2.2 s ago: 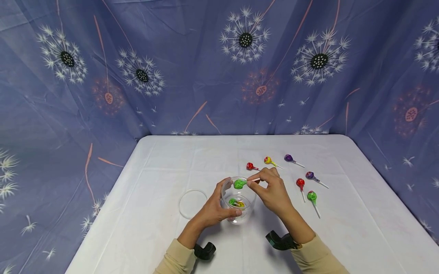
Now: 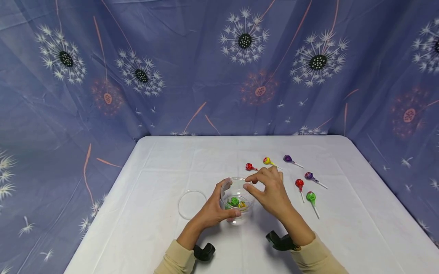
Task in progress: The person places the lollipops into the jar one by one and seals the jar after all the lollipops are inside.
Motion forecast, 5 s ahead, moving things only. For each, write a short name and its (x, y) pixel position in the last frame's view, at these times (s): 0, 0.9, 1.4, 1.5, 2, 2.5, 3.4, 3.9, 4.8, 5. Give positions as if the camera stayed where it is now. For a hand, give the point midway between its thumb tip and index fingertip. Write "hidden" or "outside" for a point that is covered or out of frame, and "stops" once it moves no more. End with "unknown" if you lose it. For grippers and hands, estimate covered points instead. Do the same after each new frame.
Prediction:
green lollipop: (311, 199) (311, 199) (311, 199) (311, 199) (311, 199) (312, 199) (312, 198) (313, 197) (300, 184) (293, 184)
right hand: (249, 185) (295, 187) (314, 192) (316, 193) (322, 202) (321, 207) (324, 208) (327, 206) (315, 187) (308, 183)

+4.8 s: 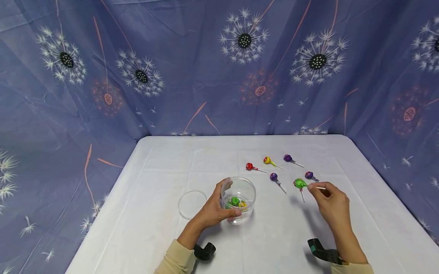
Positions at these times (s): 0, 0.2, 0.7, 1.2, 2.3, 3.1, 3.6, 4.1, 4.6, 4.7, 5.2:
green lollipop: (300, 183) (294, 183) (275, 180) (251, 184) (234, 201) stops
right hand: (315, 186) (308, 183) (286, 177) (259, 179) (237, 195) (266, 177) (297, 178) (306, 186) (308, 191) stops

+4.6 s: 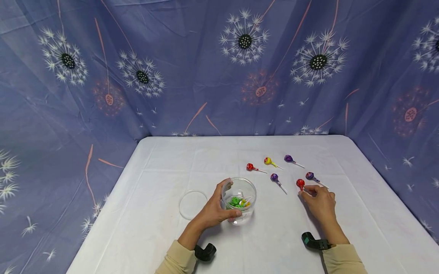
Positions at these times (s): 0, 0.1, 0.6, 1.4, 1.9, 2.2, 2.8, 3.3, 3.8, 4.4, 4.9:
red lollipop: (300, 184) (300, 184) (300, 184) (297, 185) (295, 182) (292, 178) (275, 172) (256, 175) (240, 186) (237, 195) (234, 203)
right hand: (308, 192) (308, 192) (308, 194) (310, 194) (311, 188) (307, 182) (290, 171) (270, 173) (252, 183) (242, 192) (244, 189)

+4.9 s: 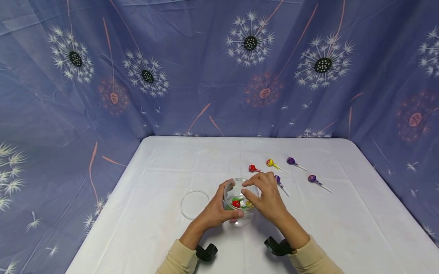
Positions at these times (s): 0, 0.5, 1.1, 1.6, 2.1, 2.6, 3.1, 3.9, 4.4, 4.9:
purple lollipop: (278, 180) (278, 180) (278, 180) (278, 180) (278, 180) (277, 180) (277, 181) (275, 173) (268, 171) (261, 178)
right hand: (247, 190) (266, 178) (286, 176) (289, 180) (288, 184) (288, 188) (288, 188) (287, 181) (282, 176) (276, 177)

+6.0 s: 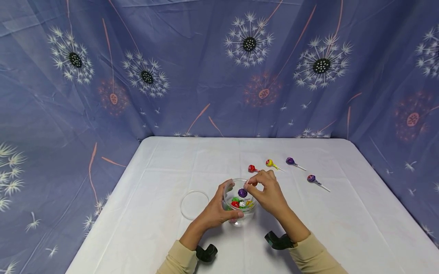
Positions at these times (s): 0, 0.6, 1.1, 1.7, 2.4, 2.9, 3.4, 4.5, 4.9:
right hand: (250, 188) (247, 189) (262, 180) (295, 173) (327, 180) (330, 184) (328, 186) (330, 186) (323, 182)

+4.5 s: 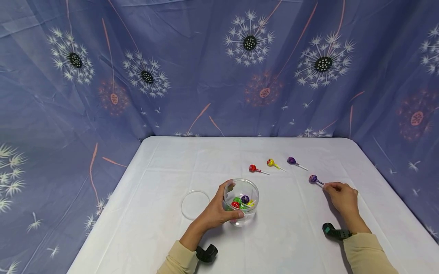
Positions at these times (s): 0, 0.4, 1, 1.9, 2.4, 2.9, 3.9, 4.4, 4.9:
purple lollipop: (313, 180) (307, 176) (293, 171) (258, 175) (245, 187) (239, 193) stops
right hand: (332, 186) (325, 182) (312, 174) (275, 171) (256, 179) (244, 188) (264, 167) (272, 162) (270, 164)

